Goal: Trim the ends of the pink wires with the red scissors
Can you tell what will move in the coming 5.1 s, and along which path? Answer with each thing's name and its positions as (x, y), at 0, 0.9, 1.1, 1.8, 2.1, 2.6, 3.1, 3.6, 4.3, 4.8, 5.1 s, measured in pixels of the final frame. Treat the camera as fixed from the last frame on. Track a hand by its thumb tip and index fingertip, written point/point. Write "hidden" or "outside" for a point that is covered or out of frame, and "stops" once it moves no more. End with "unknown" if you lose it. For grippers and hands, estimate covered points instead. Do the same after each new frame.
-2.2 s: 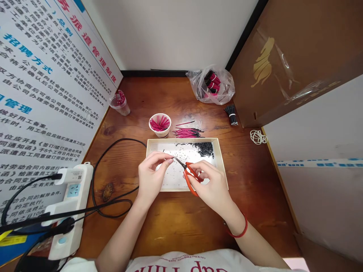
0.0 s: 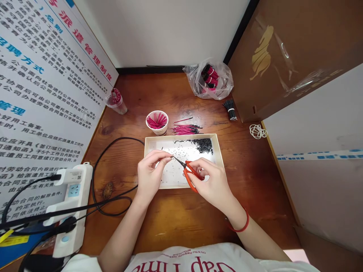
red-handled scissors: (188, 168) (188, 169) (188, 168) (189, 168) (188, 168) (188, 168) (188, 168) (188, 168) (189, 166) (192, 162) (198, 158)
pink wire with black tip: (169, 157) (169, 157) (169, 157) (170, 157) (169, 157) (169, 157) (169, 157) (169, 157) (163, 152) (154, 157) (159, 157)
left hand: (169, 157)/(173, 157) (169, 156)/(173, 158) (169, 157)/(174, 158) (169, 156)/(174, 159) (169, 156)/(174, 158) (170, 156)/(174, 159) (170, 156)/(174, 158) (170, 156)/(174, 158) (167, 152)/(164, 153) (166, 153)/(165, 163) (172, 156)/(165, 165)
right hand: (187, 171)/(187, 173) (186, 172)/(186, 172) (187, 172)/(187, 172) (187, 171)/(187, 172) (186, 172)/(187, 172) (187, 171)/(187, 173) (186, 171)/(187, 172) (187, 171)/(187, 172) (189, 168)/(189, 169) (194, 162)/(191, 162) (199, 160)/(197, 159)

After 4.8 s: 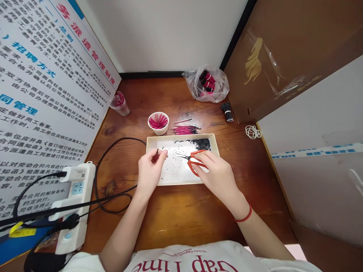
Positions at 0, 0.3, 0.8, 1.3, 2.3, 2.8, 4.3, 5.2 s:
red-handled scissors: (192, 159) (197, 156) (190, 162) (184, 165) stops
pink wire with black tip: (156, 155) (160, 155) (166, 154) stops
left hand: (167, 151)/(166, 161) (173, 154)/(166, 163) (169, 153)/(174, 155) (169, 154)/(170, 155) stops
right hand: (194, 160)/(190, 159) (198, 158)/(196, 157) (188, 165)/(191, 161) (183, 167)/(183, 167) stops

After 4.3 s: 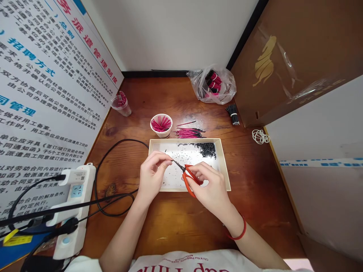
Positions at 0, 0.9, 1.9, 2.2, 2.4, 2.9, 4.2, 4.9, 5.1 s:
red-handled scissors: (187, 172) (187, 172) (191, 169) (191, 169) (191, 169) (191, 169) (192, 169) (195, 172) (197, 170)
pink wire with black tip: (168, 160) (169, 161) (173, 224) (175, 220) (175, 216) (182, 221) (183, 231) (187, 168) (189, 171)
left hand: (170, 159)/(173, 162) (170, 159)/(173, 163) (187, 196)/(175, 198) (193, 194)/(179, 197) (193, 194)/(179, 198) (191, 189)/(190, 197) (191, 199)/(182, 203) (185, 168)/(187, 170) (187, 171)/(186, 173)
right hand: (188, 175)/(186, 175) (188, 175)/(187, 176) (189, 173)/(189, 173) (190, 172)/(190, 173) (191, 173)/(190, 173) (190, 173)/(190, 173) (190, 173)/(190, 172) (186, 171)/(195, 168) (190, 172)/(200, 170)

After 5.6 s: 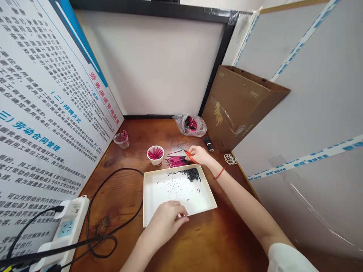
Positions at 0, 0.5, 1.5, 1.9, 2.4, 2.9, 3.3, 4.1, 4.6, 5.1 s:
red-handled scissors: (190, 156) (178, 150) (180, 157) (179, 159) (179, 159) (179, 150) (176, 143) (151, 153) (152, 150) (182, 213)
pile of pink and black wires: (178, 161) (178, 161) (177, 162) (175, 162) (175, 162) (175, 153) stops
small bunch of pink wires: hidden hidden hidden hidden hidden hidden hidden hidden (156, 153) (171, 186)
right hand: (182, 154)/(188, 155) (174, 152)/(174, 150) (174, 157)/(175, 156) (180, 164)/(178, 160) (182, 164)/(177, 160) (177, 156)/(176, 151) (170, 150)/(173, 145) (149, 155)/(150, 153) (151, 152)/(154, 148) (182, 203)/(180, 215)

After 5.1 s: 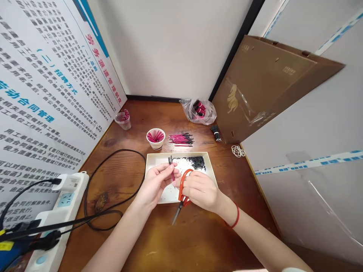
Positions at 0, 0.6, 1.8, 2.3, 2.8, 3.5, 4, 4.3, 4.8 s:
red-handled scissors: (182, 199) (188, 168) (183, 178) stops
small bunch of pink wires: (172, 171) (170, 172) (164, 169) stops
left hand: (177, 164)/(176, 165) (170, 167)/(169, 172) (168, 169)/(169, 168) stops
right hand: (183, 190)/(180, 201) (173, 170)/(189, 167) (181, 181)/(181, 181) stops

